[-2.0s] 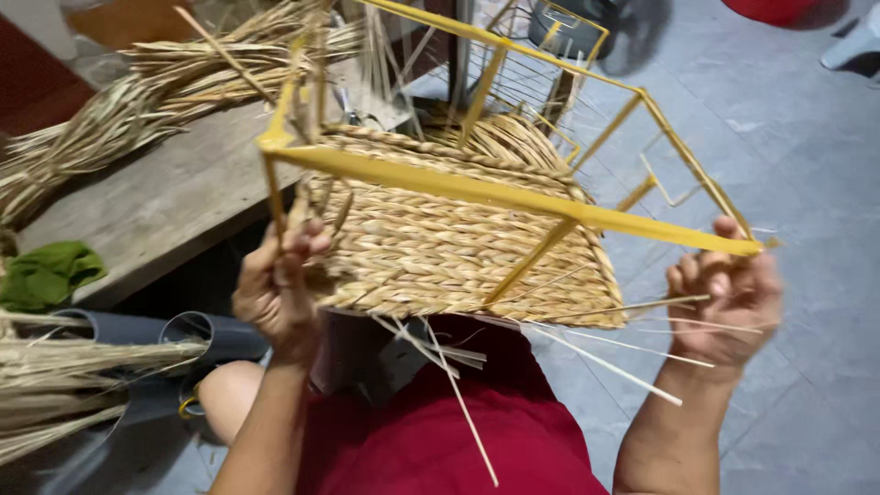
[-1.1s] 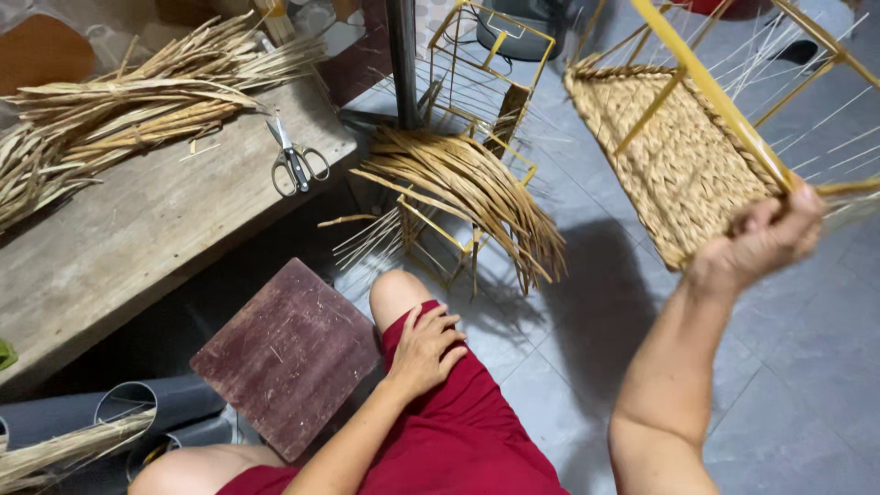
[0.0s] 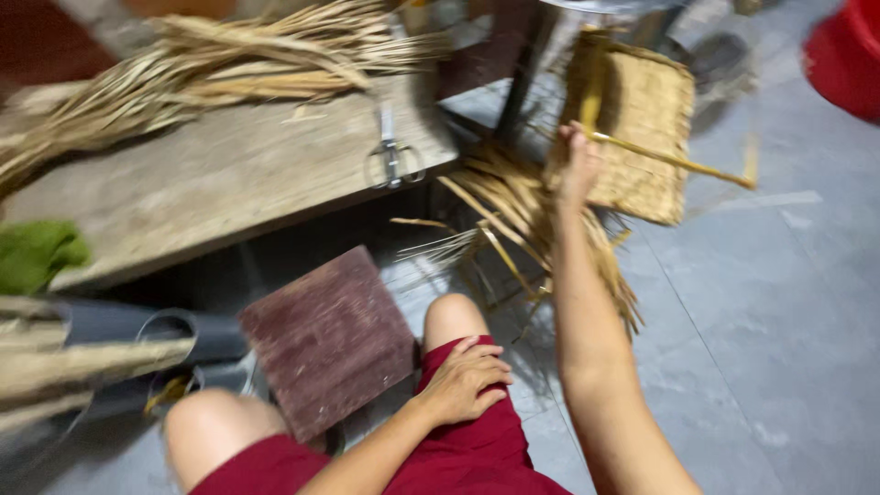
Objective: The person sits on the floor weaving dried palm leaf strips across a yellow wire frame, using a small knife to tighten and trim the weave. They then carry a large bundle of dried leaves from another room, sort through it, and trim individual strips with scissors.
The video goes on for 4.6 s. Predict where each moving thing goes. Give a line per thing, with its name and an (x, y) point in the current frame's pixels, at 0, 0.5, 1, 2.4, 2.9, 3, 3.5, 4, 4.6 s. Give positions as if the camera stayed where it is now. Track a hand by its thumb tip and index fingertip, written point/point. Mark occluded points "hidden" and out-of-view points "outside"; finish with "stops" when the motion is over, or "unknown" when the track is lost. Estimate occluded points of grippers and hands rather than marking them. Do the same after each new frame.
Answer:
yellow wire basket frame with woven base: (639, 124) (581, 167) stops
left hand: (502, 399)/(507, 383) (505, 375)/(515, 363) (240, 437)/(245, 422) (238, 359)/(240, 344) (279, 357)/(289, 339) (284, 338)/(296, 322) (76, 449)/(140, 411) outside/(154, 494) (673, 447)/(668, 429)
right hand: (583, 115)/(583, 102) (573, 155)/(590, 136) (405, 280)/(393, 273) (388, 351)/(385, 340) (345, 386)/(374, 364) (349, 378)/(365, 355) outside outside outside

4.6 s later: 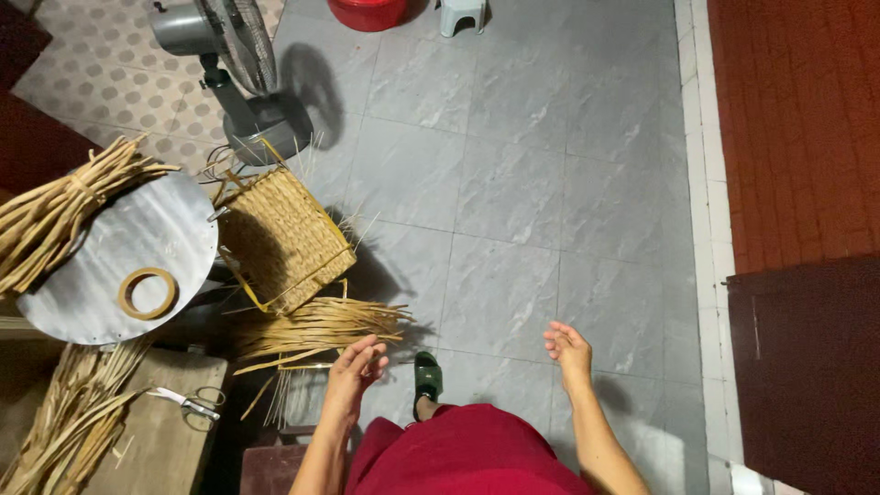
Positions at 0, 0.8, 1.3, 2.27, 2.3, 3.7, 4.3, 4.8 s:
left hand: (369, 349)/(375, 338) (460, 284)/(463, 278) (493, 195)/(495, 192) (624, 46)/(625, 45) (622, 44)/(623, 44) outside outside outside
right hand: (553, 324)/(546, 312) (621, 300)/(620, 289) (641, 192)/(637, 186) (782, 28)/(778, 24) (778, 20)/(775, 16) outside outside outside

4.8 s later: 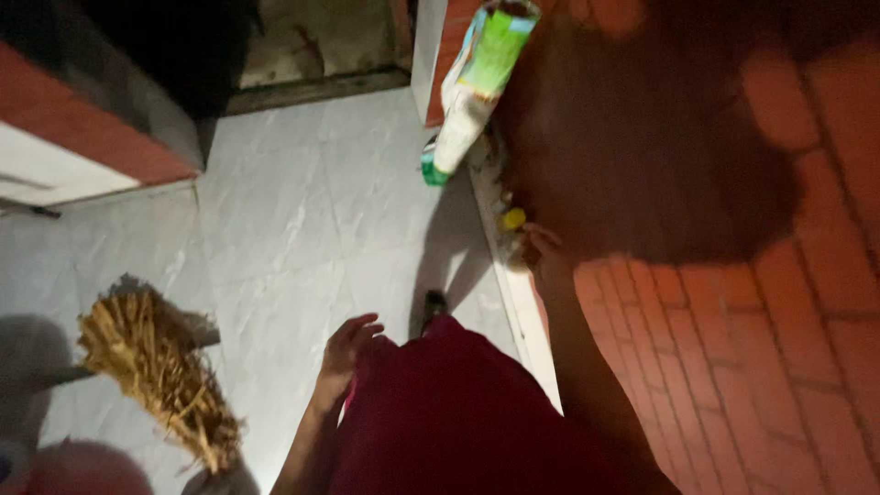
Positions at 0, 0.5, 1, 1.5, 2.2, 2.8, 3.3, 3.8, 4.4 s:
white and green woven plastic sack: (477, 89) (477, 89) (483, 122) (483, 136) (475, 156) (483, 180) (479, 190) (435, 208) (362, 295)
large bundle of dried leaf strips: hidden hidden hidden hidden hidden (478, 140) (477, 177) (449, 191) (370, 313)
left hand: (374, 331)/(378, 313) (349, 249)/(353, 243) (322, 184)/(328, 179) (372, 208)/(376, 205) (430, 170)/(433, 166) (460, 107)/(436, 94) (432, 157)/(428, 149) (420, 219)/(408, 205) (379, 372)/(354, 370)
right hand: (536, 233)/(528, 227) (526, 87)/(522, 95) (500, 23)/outside (502, 42)/(512, 2) (475, 91)/(476, 65) (475, 97)/(473, 78) (461, 133)/(453, 123) (426, 160)/(411, 159) (331, 299)/(319, 320)

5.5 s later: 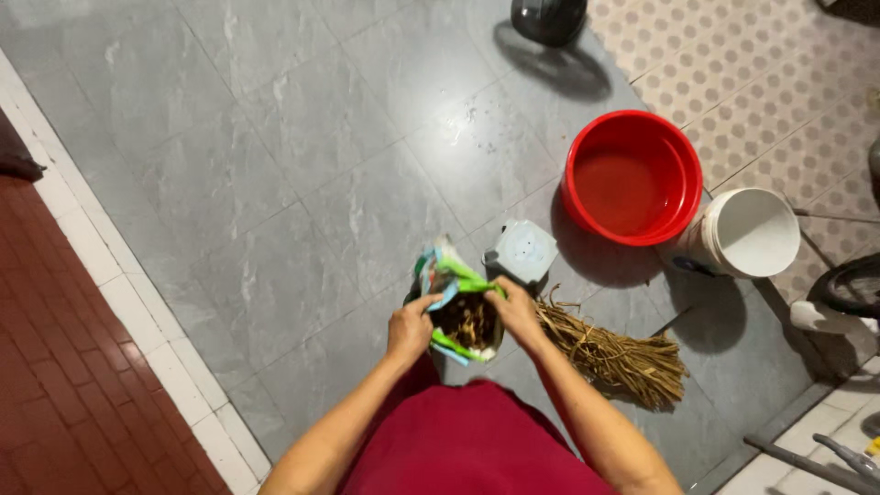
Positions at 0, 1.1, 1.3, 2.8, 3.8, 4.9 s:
white and green woven plastic sack: (457, 300) (449, 123) (447, 123) (479, 129) (483, 73) (483, 73)
large bundle of dried leaf strips: (466, 323) hidden hidden (437, 130) (430, 141) (428, 148)
left hand: (422, 318)/(438, 300) (458, 166)/(456, 178) (459, 150)/(455, 158) (425, 170)/(420, 163) (423, 154)/(399, 160) (428, 141)/(418, 146)
right hand: (488, 297)/(489, 296) (498, 183)/(493, 178) (493, 188)/(487, 180) (575, 88)/(582, 66) (450, 146)/(468, 139) (436, 163)/(443, 174)

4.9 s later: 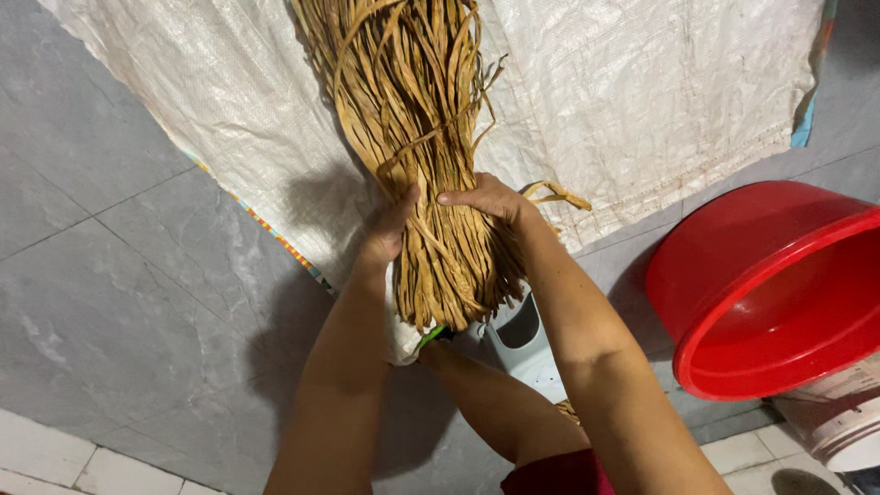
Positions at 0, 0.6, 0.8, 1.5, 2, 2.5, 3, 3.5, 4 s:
large bundle of dried leaf strips: (426, 151) (349, 224) (278, 319) hidden hidden hidden hidden hidden hidden
left hand: (431, 173)/(402, 150) (343, 277)/(365, 260) (303, 376)/(324, 345) outside unknown
right hand: (441, 200)/(450, 183) (365, 332)/(396, 266) outside/(362, 390) unknown

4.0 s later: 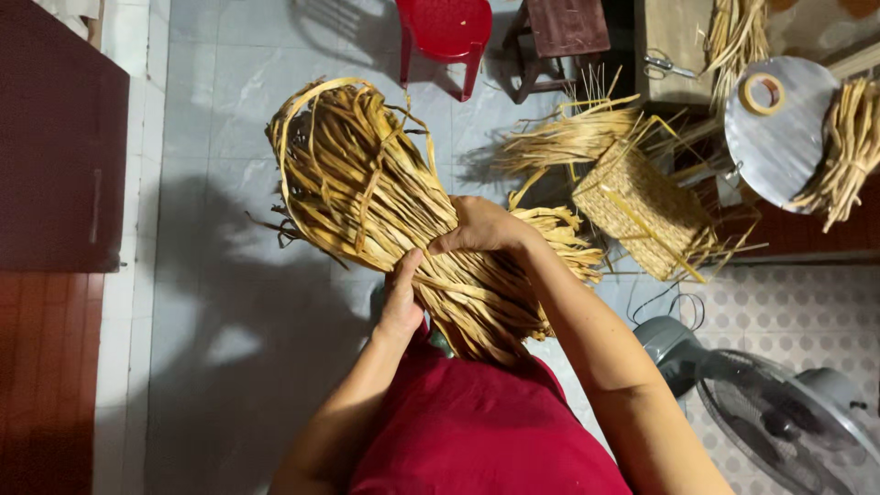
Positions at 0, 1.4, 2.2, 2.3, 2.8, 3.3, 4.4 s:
large bundle of dried leaf strips: (413, 227) (477, 10) (468, 10) (465, 15) (470, 66) (476, 105) (417, 69)
smaller bundle of dried leaf strips: hidden hidden (543, 43) (527, 49) (532, 125) (539, 191) (500, 461)
left hand: (413, 257)/(414, 239) (463, 32)/(466, 40) (468, 18)/(480, 25) (465, 25)/(483, 32) (466, 68)/(486, 77) (462, 109)/(487, 148) (385, 30)/(403, 45)
right hand: (433, 255)/(429, 215) (498, 26)/(516, 20) (518, 36)/(532, 37) (501, 45)/(512, 46) (515, 109)/(527, 110) (523, 174)/(533, 177) (490, 456)/(501, 461)

